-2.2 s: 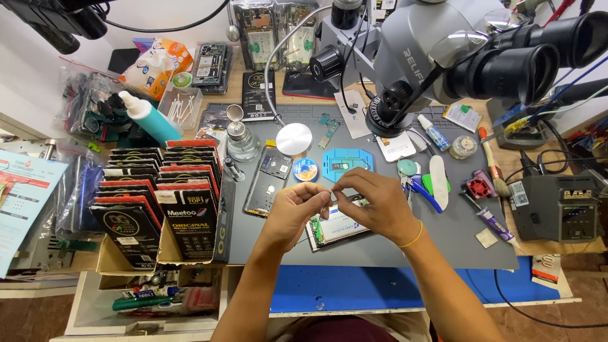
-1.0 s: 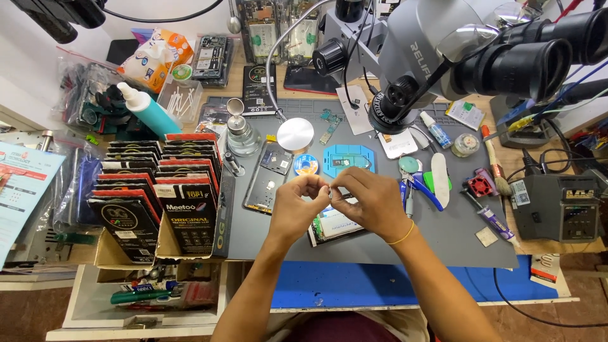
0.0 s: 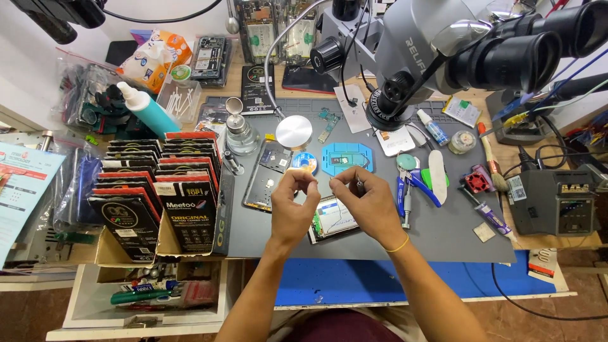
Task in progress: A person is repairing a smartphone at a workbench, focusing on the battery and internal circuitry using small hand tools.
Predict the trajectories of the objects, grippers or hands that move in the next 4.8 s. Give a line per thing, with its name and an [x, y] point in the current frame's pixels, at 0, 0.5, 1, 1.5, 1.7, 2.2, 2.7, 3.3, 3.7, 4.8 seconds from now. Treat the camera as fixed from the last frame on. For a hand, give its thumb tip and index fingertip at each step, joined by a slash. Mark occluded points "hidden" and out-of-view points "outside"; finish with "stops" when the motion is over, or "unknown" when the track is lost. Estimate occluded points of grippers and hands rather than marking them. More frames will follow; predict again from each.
slim metal hand tool: [361, 187] [373, 186] [472, 197] [454, 202] stops
left hand: [313, 184]/[314, 179] [326, 197]/[335, 191] [320, 217]/[321, 204] [326, 233]/[329, 209] [325, 235]/[330, 206] [298, 219]/[310, 212] [302, 225]/[314, 221] stops
right hand: [333, 182]/[334, 184] [345, 174]/[346, 175] [420, 174]/[432, 165] [357, 227]/[355, 215] [335, 230]/[334, 231] [334, 219]/[331, 219] [336, 218]/[330, 214] [333, 219]/[331, 217] [327, 224]/[324, 221] [324, 229]/[323, 225]

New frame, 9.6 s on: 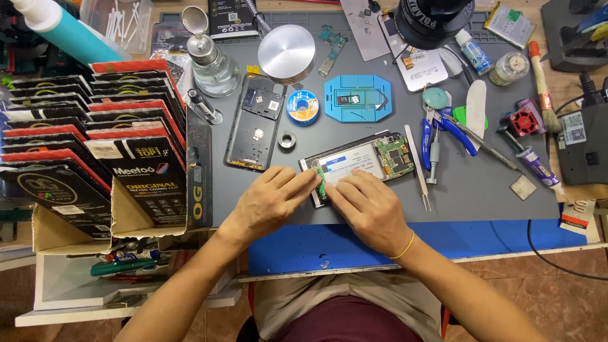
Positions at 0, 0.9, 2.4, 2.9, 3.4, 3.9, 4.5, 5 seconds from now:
left hand: [306, 185]/[315, 180] [303, 189]/[317, 180] [300, 194]/[332, 191] [305, 209]/[333, 200] [308, 211]/[333, 200] [307, 211]/[335, 197] [316, 215]/[334, 196] [317, 215]/[334, 195]
right hand: [332, 194]/[328, 188] [338, 195]/[335, 189] [348, 203]/[342, 198] [344, 190]/[350, 190] [342, 196]/[346, 195] [343, 203]/[339, 196] [335, 141]/[329, 137] [364, 92]/[360, 89]

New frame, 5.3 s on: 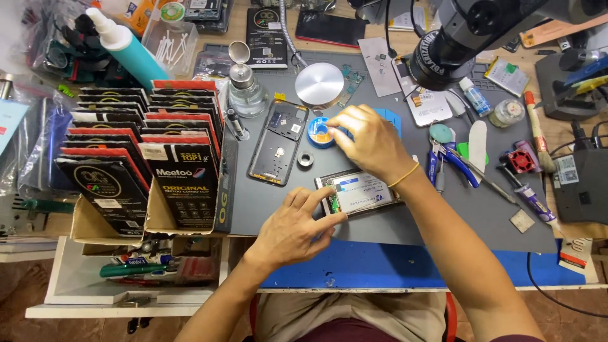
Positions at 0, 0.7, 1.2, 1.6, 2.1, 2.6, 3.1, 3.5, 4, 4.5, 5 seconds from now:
silver tweezers: [428, 190] [428, 190] [428, 190] [428, 190] [440, 168] stops
blue and silver precision screwdriver: [440, 180] [440, 180] [440, 180] [440, 180] [450, 158] [463, 179] stops
black motherboard cover plate with stickers: [286, 123] [287, 112] [275, 136] stops
small black phone speaker module: [321, 110] [321, 110] [321, 110] [321, 110] [321, 110] [340, 112] [361, 115] [380, 118] [423, 150] [348, 214] [341, 223]
left hand: [332, 228]/[348, 211] [330, 227]/[344, 212] [330, 229]/[346, 215] [334, 230]/[348, 214] [338, 223]/[347, 213] [332, 224]/[343, 214] [330, 226]/[341, 213] [329, 225]/[341, 212] [331, 226]/[340, 199] [343, 241]/[346, 206] [334, 249]/[335, 221]
right hand: [332, 131]/[329, 126] [296, 123]/[298, 111] [386, 132]/[379, 126] [422, 206]/[432, 177] [440, 182]/[440, 173] [349, 128]/[350, 128] [318, 107]/[331, 79] [384, 137]/[378, 106] [414, 172]/[424, 130] [349, 238]/[337, 191] [340, 253]/[331, 195]

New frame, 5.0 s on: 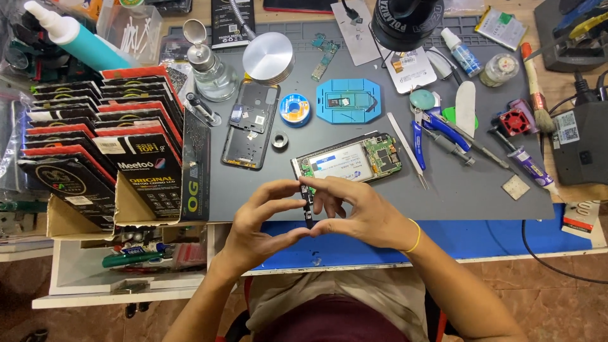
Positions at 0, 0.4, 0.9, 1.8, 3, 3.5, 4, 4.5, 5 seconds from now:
small black phone speaker module: [308, 204] [305, 182] stops
left hand: [307, 231]/[304, 202] [307, 200]/[306, 176] [311, 195]/[311, 174] [313, 195]/[311, 174] [295, 183]/[304, 160] [291, 182]/[307, 173] [311, 190]/[314, 175] [297, 181]/[311, 175] [313, 190]/[306, 182]
right hand: [311, 234]/[301, 175] [397, 166]/[408, 124] [397, 169]/[407, 135] [352, 188]/[345, 172] [319, 195]/[311, 187] [320, 195]/[313, 189] [345, 190]/[335, 184] [331, 200]/[319, 191] [372, 178]/[363, 162]

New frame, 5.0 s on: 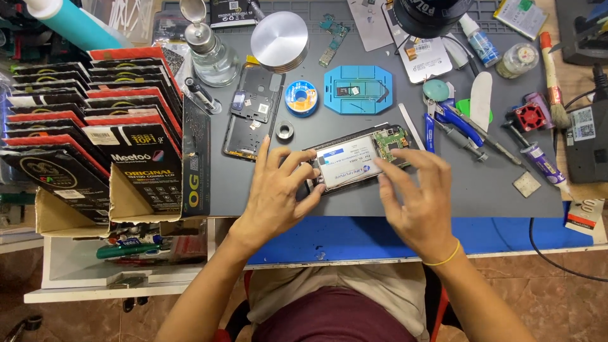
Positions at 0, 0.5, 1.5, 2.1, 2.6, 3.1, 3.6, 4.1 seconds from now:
right hand: [385, 174]/[376, 158] [346, 187]/[340, 180] [275, 140]/[277, 137] [267, 132]/[269, 124] [316, 150]/[322, 149] [314, 157]/[322, 158] [316, 156]/[324, 153] [320, 152]/[325, 155]

